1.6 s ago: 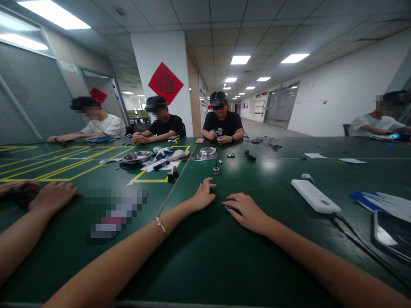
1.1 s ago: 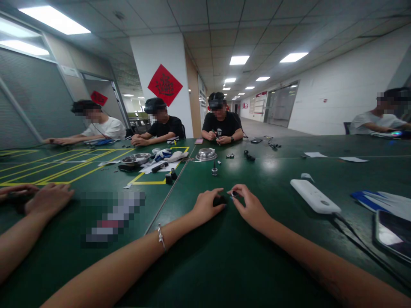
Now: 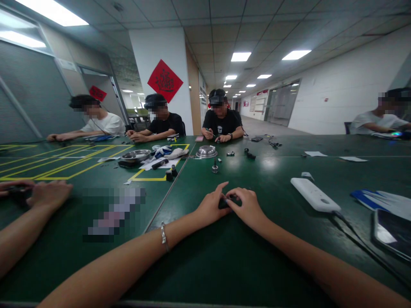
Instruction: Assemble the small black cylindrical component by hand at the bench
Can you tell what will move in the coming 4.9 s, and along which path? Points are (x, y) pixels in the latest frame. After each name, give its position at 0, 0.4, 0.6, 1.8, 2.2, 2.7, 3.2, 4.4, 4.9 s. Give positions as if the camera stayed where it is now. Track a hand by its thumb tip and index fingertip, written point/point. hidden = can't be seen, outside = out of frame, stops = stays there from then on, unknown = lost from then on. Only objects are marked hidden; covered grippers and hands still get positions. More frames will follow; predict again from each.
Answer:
black cylindrical housing: (223, 203) (224, 203) (223, 203) (224, 203) (225, 202) (229, 199) (228, 201) (157, 172) (157, 173)
left hand: (229, 211)/(228, 183) (230, 210)/(231, 191) (229, 210)/(233, 192) (231, 211)/(234, 194) (230, 210)/(230, 186) (227, 209)/(231, 187) (234, 204)/(240, 199) (157, 172)/(156, 162) (173, 172)/(171, 170)
right hand: (228, 200)/(226, 198) (229, 201)/(228, 198) (229, 203)/(227, 196) (230, 200)/(225, 195) (230, 200)/(223, 197) (226, 204)/(226, 194) (245, 185)/(243, 173) (246, 192)/(237, 176) (241, 194)/(231, 179)

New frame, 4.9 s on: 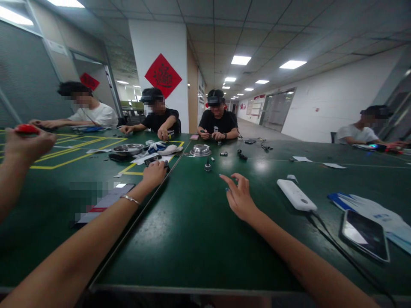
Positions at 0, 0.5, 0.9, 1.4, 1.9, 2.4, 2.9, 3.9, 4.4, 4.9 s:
black cylindrical housing: (163, 171) (166, 171) (201, 184) (216, 198) (215, 200) (230, 184) (226, 186) (221, 199) (218, 201) (216, 200)
small silver metal insert: hidden hidden hidden hidden hidden (221, 202) (214, 185) (227, 181) (226, 184) (222, 196)
left hand: (166, 168)/(164, 165) (167, 172)/(167, 170) (202, 185)/(202, 181) (211, 202)/(211, 180) (208, 183)/(209, 179) (224, 209)/(221, 194) (211, 185)/(211, 179) (214, 195)/(217, 181) (222, 206)/(220, 187) (222, 206)/(218, 182)
right hand: (230, 191)/(222, 177) (227, 192)/(222, 179) (228, 189)/(225, 179) (218, 204)/(214, 192) (216, 205)/(211, 198) (232, 185)/(230, 180) (226, 191)/(227, 175) (230, 186)/(223, 178) (229, 187)/(227, 182) (224, 198)/(218, 195)

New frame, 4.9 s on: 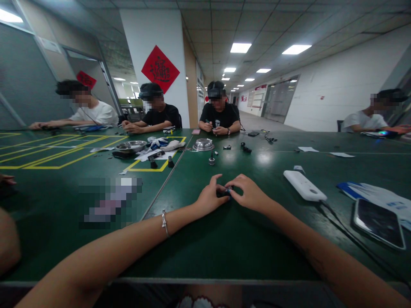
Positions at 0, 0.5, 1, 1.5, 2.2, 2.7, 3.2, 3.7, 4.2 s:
black cylindrical housing: (222, 192) (221, 192) (221, 192) (222, 192) (196, 171) (183, 169) (170, 166) (156, 164) (156, 164)
black cylindrical housing: (171, 162) (171, 162) (171, 162) (171, 162) (171, 162) (171, 162) (171, 162) (172, 161) (185, 168)
left hand: (228, 199)/(223, 175) (228, 198)/(224, 176) (227, 199)/(225, 178) (227, 199)/(226, 179) (197, 175)/(201, 170) unknown
right hand: (231, 191)/(224, 188) (226, 192)/(222, 186) (225, 191)/(228, 181) (227, 194)/(231, 190) (238, 176)/(233, 172) (233, 180)/(227, 176) (232, 181)/(225, 178) (228, 185)/(223, 182) (228, 191)/(223, 186)

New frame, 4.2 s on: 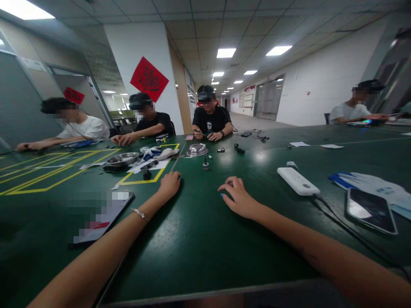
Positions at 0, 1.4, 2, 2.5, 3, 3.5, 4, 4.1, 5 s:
black cylindrical housing: (179, 176) (215, 196) (216, 198) (221, 197) (225, 196) (224, 197) (223, 199) (223, 199) (212, 201)
small silver metal insert: hidden (227, 183) (220, 190) hidden hidden hidden hidden hidden (219, 192)
left hand: (178, 179)/(179, 177) (222, 203)/(218, 181) (224, 207)/(223, 184) (248, 205)/(258, 195) unknown
right hand: (224, 196)/(218, 191) (227, 186)/(221, 176) (223, 192)/(217, 192) (221, 196)/(216, 196) (220, 197)/(216, 196) (217, 196)/(215, 196) (217, 196)/(214, 196) (217, 198)/(214, 197) (222, 195)/(217, 192)

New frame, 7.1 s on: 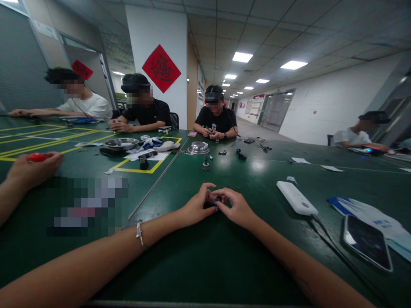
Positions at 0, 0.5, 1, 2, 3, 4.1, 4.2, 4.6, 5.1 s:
black cylindrical housing: (144, 165) (144, 165) (144, 165) (144, 165) hidden (202, 183) (211, 190) (210, 190) (217, 197)
black cylindrical housing: (209, 202) (209, 202) (211, 202) hidden (167, 162) stops
left hand: (216, 209)/(216, 189) (216, 208)/(218, 191) (215, 208)/(218, 191) (173, 167)/(174, 160) (148, 161)/(137, 158) (200, 185)/(199, 186) (211, 190)/(211, 191) (208, 195)/(207, 188) (217, 206)/(218, 197)
right hand: (218, 203)/(212, 198) (214, 202)/(212, 201) (213, 203)/(217, 202) (225, 191)/(220, 183) (222, 196)/(216, 188) (219, 204)/(214, 202) (220, 203)/(215, 200) (219, 204)/(213, 197) (224, 201)/(220, 189)

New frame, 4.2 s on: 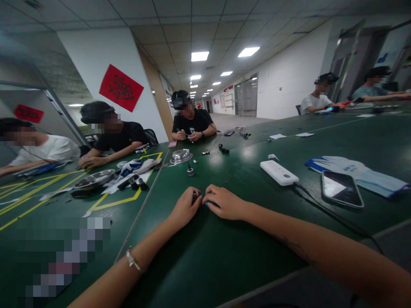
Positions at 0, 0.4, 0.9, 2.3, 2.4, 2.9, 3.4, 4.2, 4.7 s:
black cylindrical housing: (196, 196) (194, 197) (203, 201) (202, 199) (202, 199) (203, 202) stops
small silver metal insert: hidden hidden hidden (203, 191) (202, 192) (207, 182) (204, 193) stops
left hand: (199, 196)/(198, 196) (198, 201)/(195, 195) (207, 209)/(206, 200) (201, 192)/(193, 181) (202, 192)/(195, 181) (209, 205)/(206, 186) (208, 204)/(199, 183) (208, 205)/(202, 183) (208, 204)/(203, 182)
right hand: (208, 205)/(204, 204) (208, 207)/(201, 202) (214, 201)/(208, 191) (205, 199)/(200, 189) (206, 198)/(201, 190) (211, 190)/(207, 184) (207, 198)/(199, 189) (207, 199)/(200, 193) (204, 199)/(206, 196)

